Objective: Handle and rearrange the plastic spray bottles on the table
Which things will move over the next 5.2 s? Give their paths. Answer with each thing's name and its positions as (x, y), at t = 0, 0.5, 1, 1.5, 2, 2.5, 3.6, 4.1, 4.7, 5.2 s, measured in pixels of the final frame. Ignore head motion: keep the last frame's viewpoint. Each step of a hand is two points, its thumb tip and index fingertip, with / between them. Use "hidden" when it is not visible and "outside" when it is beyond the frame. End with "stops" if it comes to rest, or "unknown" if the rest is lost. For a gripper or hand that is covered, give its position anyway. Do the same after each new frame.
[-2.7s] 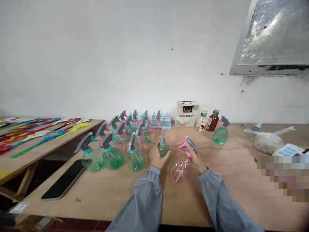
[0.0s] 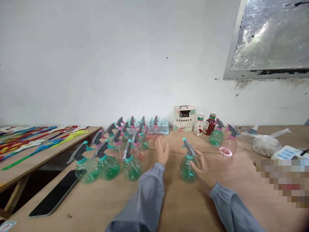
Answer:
green spray bottle: (188, 165) (190, 164) (187, 163) (180, 172) (179, 172) (178, 172) (236, 170) (242, 161) (247, 154) (247, 154)
pink spray bottle: (155, 129) (155, 127) (163, 143) (156, 156) stops
left hand: (166, 144)/(162, 136) (161, 128)/(160, 124) (168, 146)/(169, 141) (163, 164)/(163, 154) stops
right hand: (188, 162)/(192, 150) (187, 161)/(191, 148) (181, 151)/(179, 145) (181, 152)/(179, 148) (181, 152)/(180, 150) (181, 152)/(180, 150) (232, 153)/(236, 151) unknown

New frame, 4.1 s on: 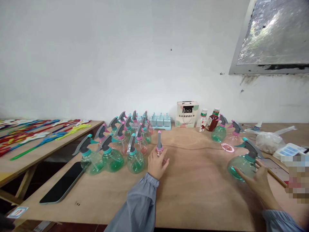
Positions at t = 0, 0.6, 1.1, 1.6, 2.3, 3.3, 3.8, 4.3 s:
green spray bottle: (245, 158) (250, 151) stops
pink spray bottle: (159, 150) (160, 150) (159, 150) (168, 152) (186, 160) (180, 174) (178, 173) (178, 171)
green spray bottle: (135, 159) (135, 159) (135, 159) (135, 159) (134, 157) (157, 155) stops
left hand: (166, 159)/(166, 149) (166, 159)/(166, 149) (166, 159)/(166, 149) (175, 166)/(175, 151) (135, 154)/(121, 152) (160, 155)/(155, 150) stops

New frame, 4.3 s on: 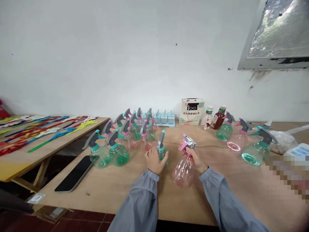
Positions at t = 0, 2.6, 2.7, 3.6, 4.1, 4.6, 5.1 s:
pink spray bottle: (184, 167) (285, 167) stops
green spray bottle: (162, 151) (163, 153) (167, 155) (182, 164) (181, 166) stops
pink spray bottle: (145, 141) (145, 141) (145, 141) (144, 139) (155, 141) stops
left hand: (165, 152)/(159, 146) (165, 154)/(161, 146) (166, 156)/(165, 145) (151, 141)/(139, 134) (160, 147)/(151, 139) stops

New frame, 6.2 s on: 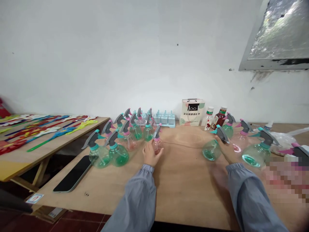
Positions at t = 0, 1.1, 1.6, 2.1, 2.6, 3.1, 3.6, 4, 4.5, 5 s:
green spray bottle: (213, 147) (217, 135) (214, 130) stops
pink spray bottle: (157, 142) (157, 142) (157, 142) (161, 144) (184, 158) (192, 159) (188, 168) (188, 168) (189, 173) (189, 171)
green spray bottle: (148, 131) (148, 131) (148, 131) (148, 131) (148, 131) (152, 132) (160, 150) stops
left hand: (161, 148)/(153, 139) (161, 148)/(153, 139) (161, 148)/(153, 139) (164, 149)/(157, 140) (165, 147)/(157, 137) (157, 135)/(149, 129) (164, 151)/(157, 142) stops
right hand: (214, 135)/(216, 131) (208, 140)/(222, 138) (208, 135)/(221, 135) (208, 134)/(217, 135) (181, 147)/(184, 136) (194, 141)/(187, 140) (189, 146)/(185, 147) (187, 148)/(181, 148) stops

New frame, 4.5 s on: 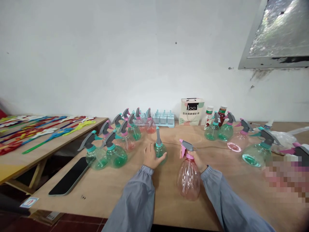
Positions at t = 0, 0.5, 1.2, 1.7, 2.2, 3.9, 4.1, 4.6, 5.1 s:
pink spray bottle: (189, 175) (188, 173) (194, 157) (221, 152) (227, 146) (222, 139) stops
green spray bottle: (159, 150) (160, 149) (160, 150) (160, 150) (160, 149) (183, 165) (184, 163) (183, 161) (183, 164)
pink spray bottle: (150, 123) (150, 123) (150, 123) (150, 123) (150, 123) (149, 120) (152, 120) (152, 140) (157, 154)
left hand: (164, 152)/(157, 143) (164, 152)/(157, 142) (164, 152)/(157, 143) (164, 152)/(157, 143) (164, 152)/(157, 143) (155, 124)/(154, 118) (157, 123)/(155, 120) (159, 146)/(158, 141) (163, 159)/(164, 151)
right hand: (185, 151)/(181, 151) (186, 149)/(182, 151) (196, 142)/(193, 142) (220, 140)/(222, 138) (217, 150)/(230, 143) (179, 156)/(180, 141) (180, 155)/(180, 142) (184, 145)/(180, 139) (183, 145)/(178, 140)

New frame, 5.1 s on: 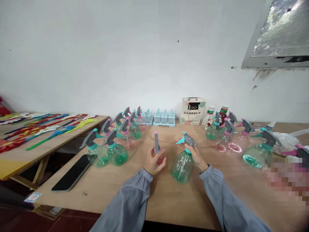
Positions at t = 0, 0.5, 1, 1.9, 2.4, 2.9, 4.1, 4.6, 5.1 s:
green spray bottle: (183, 164) (185, 165) (184, 168) (182, 164) (214, 165) (236, 162) (239, 153) stops
pink spray bottle: (157, 154) (157, 154) (156, 154) (156, 153) (156, 153) (156, 153) (168, 152) (179, 159) (183, 163)
green spray bottle: (117, 152) (117, 152) (117, 152) (117, 152) (117, 152) (117, 152) (117, 152) (117, 152) (127, 152)
left hand: (163, 158)/(164, 150) (162, 158)/(164, 150) (162, 157)/(163, 150) (162, 157)/(163, 149) (162, 157)/(163, 150) (162, 157)/(163, 150) (172, 161)/(175, 151) (146, 152)/(141, 147) (130, 145)/(122, 144)
right hand: (183, 144)/(178, 139) (187, 147)/(182, 143) (187, 150)/(182, 146) (186, 144)/(182, 144) (211, 145)/(211, 142) (229, 165)/(245, 155) (197, 158)/(198, 148) (174, 149)/(175, 138) (185, 143)/(178, 138)

